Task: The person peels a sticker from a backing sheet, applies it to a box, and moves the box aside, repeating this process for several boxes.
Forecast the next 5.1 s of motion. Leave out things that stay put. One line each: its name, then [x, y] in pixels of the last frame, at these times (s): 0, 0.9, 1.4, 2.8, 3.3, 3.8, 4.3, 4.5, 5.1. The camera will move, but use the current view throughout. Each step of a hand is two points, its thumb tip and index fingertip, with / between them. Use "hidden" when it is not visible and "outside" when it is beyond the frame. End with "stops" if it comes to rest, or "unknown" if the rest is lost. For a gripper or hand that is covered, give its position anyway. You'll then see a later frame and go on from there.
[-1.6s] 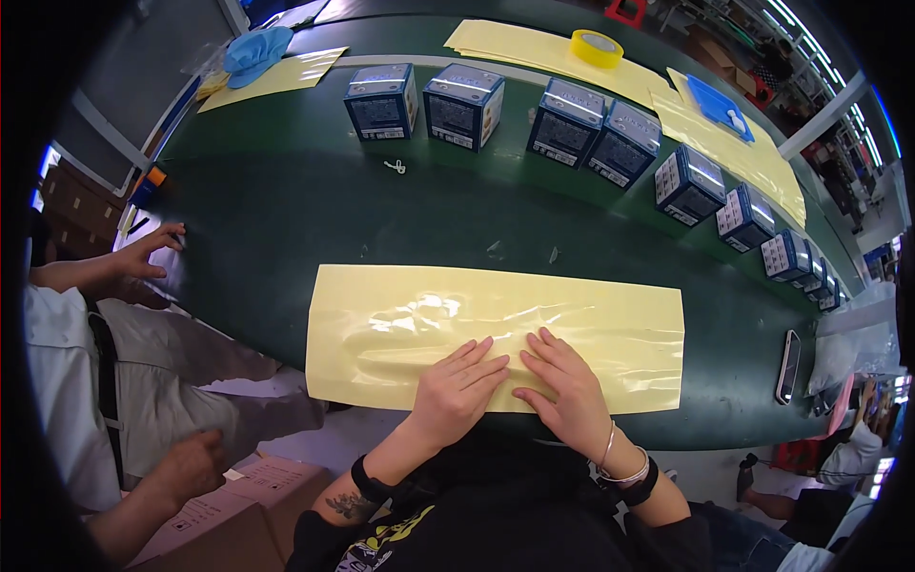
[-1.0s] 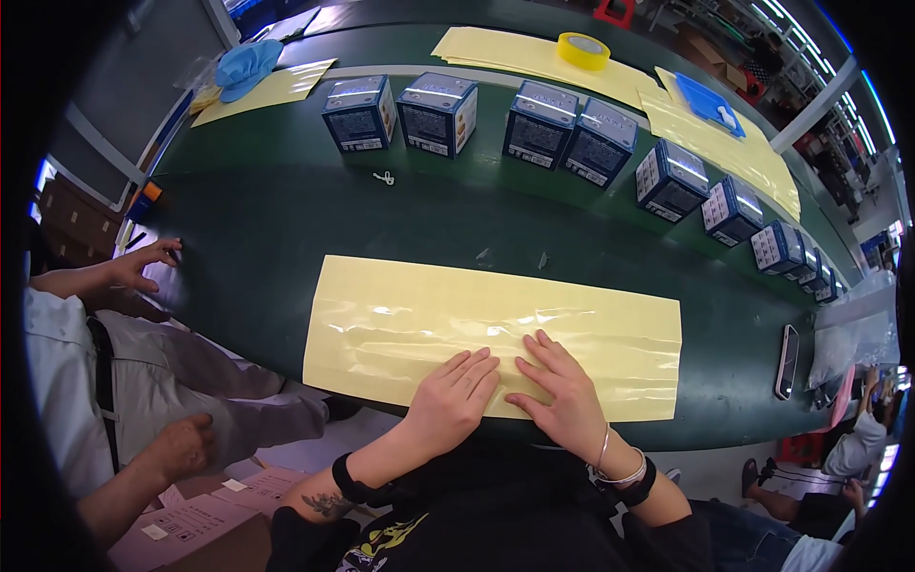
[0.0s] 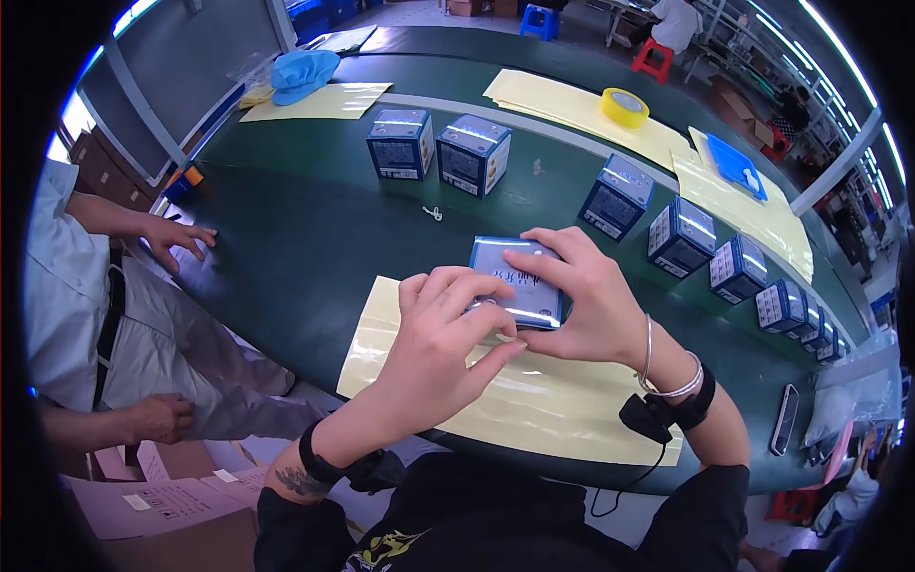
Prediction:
blue printed box: [518, 283] [534, 212] [568, 181] stops
blue printed box: [682, 236] [682, 236] [682, 236] [674, 232] [658, 354] [661, 389] [669, 326] [687, 214] [691, 229]
left hand: [507, 352]/[501, 339] [491, 347]/[490, 299] [518, 423]/[531, 393] [494, 405]/[488, 399] [616, 431]/[622, 421] [651, 433]/[653, 417] [615, 420]/[634, 385] [556, 410]/[556, 375] [552, 430]/[559, 410]
right hand: [529, 330]/[511, 258] [536, 238]/[539, 176] [541, 383]/[536, 332] [684, 258]/[681, 194] [646, 406]/[651, 331] [649, 442]/[653, 365] [667, 369]/[674, 297] [687, 235]/[699, 190] [568, 442]/[568, 402]

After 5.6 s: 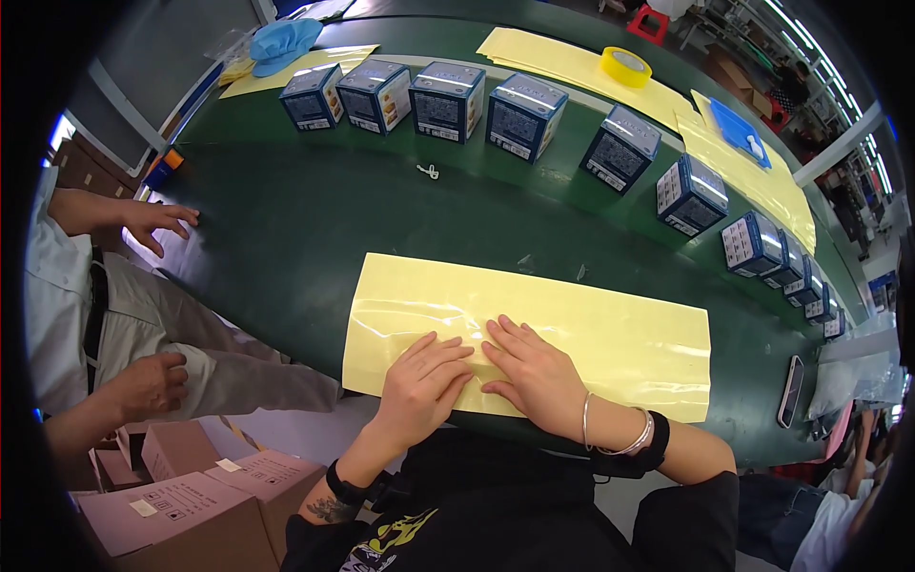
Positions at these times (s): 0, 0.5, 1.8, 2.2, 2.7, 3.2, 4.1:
blue printed box: [691, 194] [691, 194] [607, 340] [606, 370] [665, 208] [676, 182] [676, 182]
blue printed box: [752, 243] [752, 243] [752, 243] [752, 243] [752, 243] [740, 239] [651, 280]
yellow sticker backing sheet: [528, 342] [545, 351] [581, 357] [581, 357] [581, 357] [581, 357] [595, 335]
left hand: [467, 373]/[472, 357] [473, 380]/[478, 372] [595, 411]/[592, 402] [611, 412]/[609, 404] [563, 377]/[574, 326] [472, 378]/[479, 349] [502, 342]/[503, 331]
right hand: [484, 386]/[486, 345] [490, 390]/[489, 353] [601, 394]/[604, 319] [602, 424]/[603, 346] [653, 247]/[675, 183] [759, 268]/[759, 205] [526, 342]/[521, 317]

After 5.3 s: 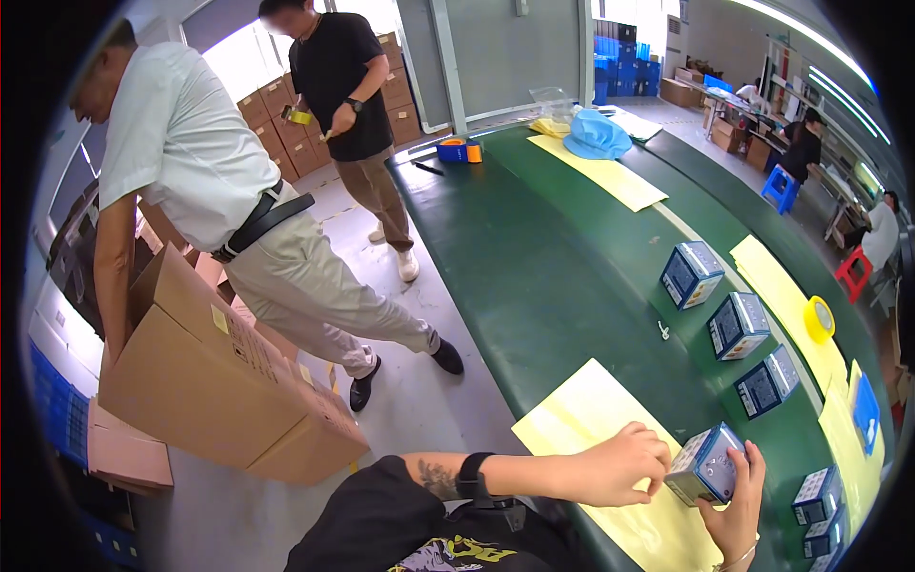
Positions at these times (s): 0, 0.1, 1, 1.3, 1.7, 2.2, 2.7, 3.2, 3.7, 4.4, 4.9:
blue printed box: [706, 465] [710, 467] [718, 469] [722, 475] [794, 423] stops
blue printed box: [818, 495] [818, 495] [818, 495] [818, 495] [818, 495] [819, 495] [707, 470] [713, 480] stops
yellow sticker backing sheet: [622, 472] [622, 472] [622, 472] [622, 472] [622, 472] [622, 472] [622, 472] [665, 512] [663, 509] [674, 538] [674, 538]
left hand: [640, 500]/[643, 493] [651, 508]/[653, 499] [688, 492]/[703, 491] [671, 491]/[702, 480] [570, 465]/[592, 441] [580, 476]/[594, 441] [583, 466]/[600, 453] [592, 475]/[608, 464] [594, 483]/[602, 476] [641, 498]/[641, 489] [698, 524]/[704, 514]
right hand: [696, 507]/[732, 457] [697, 505]/[731, 457] [691, 503]/[721, 462] [699, 509]/[730, 468] [785, 454]/[819, 408] [808, 518]/[842, 464] [661, 497]/[691, 452] [609, 487]/[615, 470] [610, 493]/[617, 486] [705, 554]/[742, 508] [715, 532]/[751, 486]

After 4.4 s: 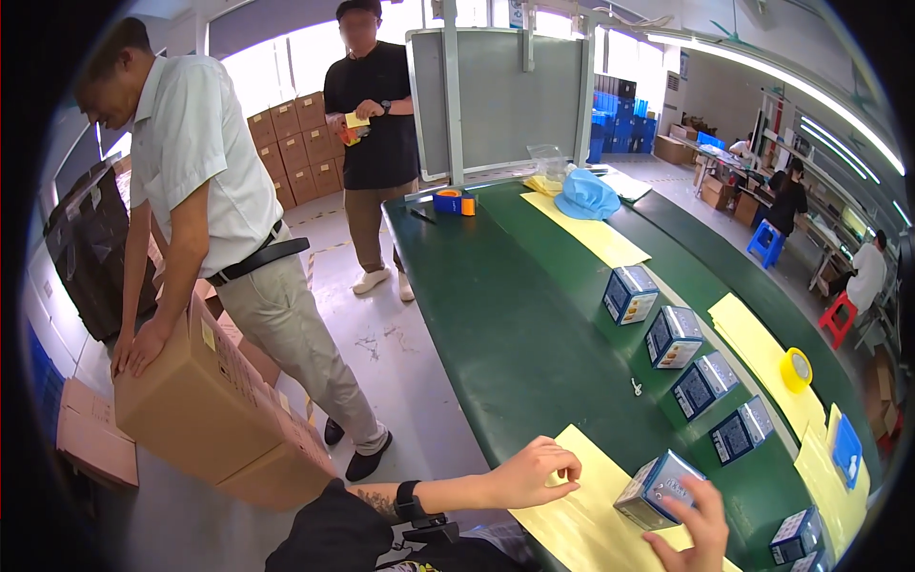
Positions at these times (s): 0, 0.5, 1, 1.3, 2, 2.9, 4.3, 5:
blue printed box: [659, 490] [663, 494] [671, 499] [670, 505] [679, 506] hidden [772, 478] [769, 478]
yellow sticker backing sheet: [608, 515] [608, 515] [608, 515] [608, 515] [608, 515] [608, 515] [608, 515] outside
left hand: [573, 487]/[573, 477] [633, 515]/[638, 505] [636, 528]/[636, 524] [638, 542]/[635, 538] [648, 562]/[653, 553] [661, 558]/[664, 548] [564, 556]/[586, 517] [547, 516]/[565, 481]
right hand: [642, 544]/[672, 492] [659, 533]/[693, 487] [655, 533]/[691, 491] [653, 539]/[689, 497] [649, 562]/[674, 533] unknown

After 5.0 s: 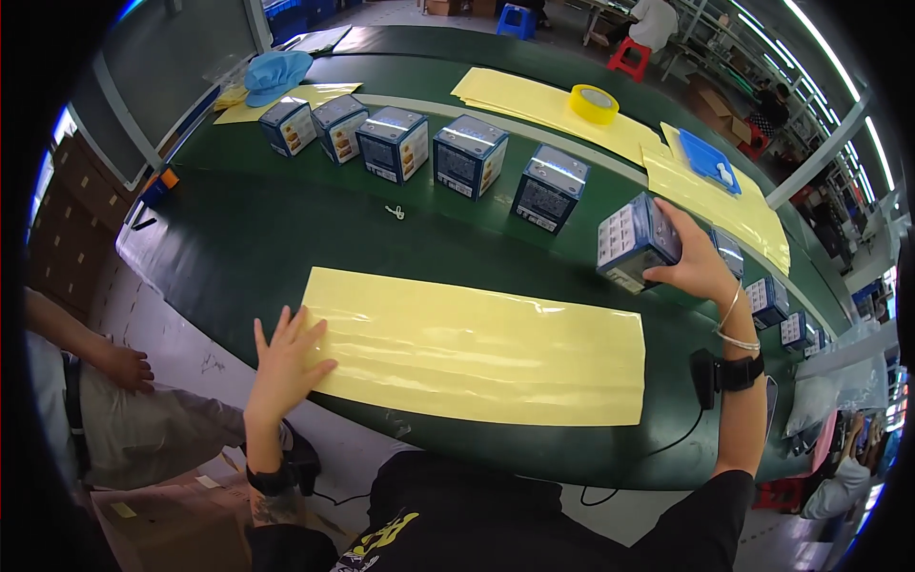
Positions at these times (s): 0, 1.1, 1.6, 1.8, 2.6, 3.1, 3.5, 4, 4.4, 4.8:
blue printed box: [638, 243] [622, 295] [622, 295] [622, 295] [635, 294] [641, 298] [653, 299] [659, 301] [671, 323] [644, 216]
yellow sticker backing sheet: [475, 355] [469, 371] [479, 370] [484, 373] [507, 383] stops
left hand: [335, 365]/[324, 323] [532, 356]/[537, 326] [541, 355]/[542, 341] [543, 357]/[545, 348] [636, 352]/[636, 343] [653, 333]/[657, 324] [657, 341]/[662, 334] [630, 330]/[651, 293] [539, 439]/[545, 382] outside/[752, 551]
right hand: [652, 279]/[656, 203] [548, 362]/[555, 327] [550, 359]/[553, 341] [553, 358]/[556, 342] [645, 332]/[660, 285] [645, 333]/[658, 286] [650, 335]/[666, 291] [657, 330]/[676, 286] [681, 331]/[685, 283] [644, 232]/[655, 188]

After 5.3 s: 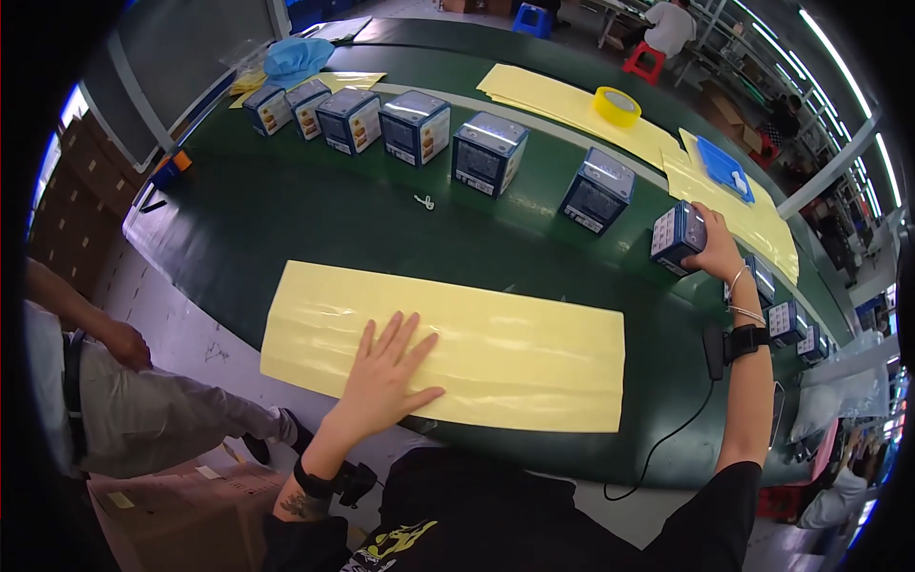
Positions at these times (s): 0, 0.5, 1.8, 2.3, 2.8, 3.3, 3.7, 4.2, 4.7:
blue printed box: [679, 237] [623, 285] [633, 287] [640, 286] [647, 289] [649, 291] [653, 286] [658, 215] [658, 215]
blue printed box: [756, 283] [756, 283] [756, 283] [756, 283] [756, 283] [756, 283] [756, 283] [744, 281] [705, 308]
yellow sticker backing sheet: [445, 350] [445, 350] [496, 370] [594, 395] stops
left hand: [441, 391]/[439, 337] [430, 384]/[430, 334] [554, 356]/[557, 346] [641, 330]/[645, 319] [648, 324]/[658, 317] [637, 325]/[659, 306] [533, 431]/[533, 387] [515, 433]/[510, 389] [616, 378]/[618, 354]
right hand: [684, 264]/[693, 201] [624, 312]/[639, 253] [567, 370]/[576, 339] [650, 321]/[658, 282] [654, 324]/[660, 285] [656, 330]/[663, 291] [660, 312]/[673, 259] [731, 283]/[736, 215] [701, 327]/[711, 255]

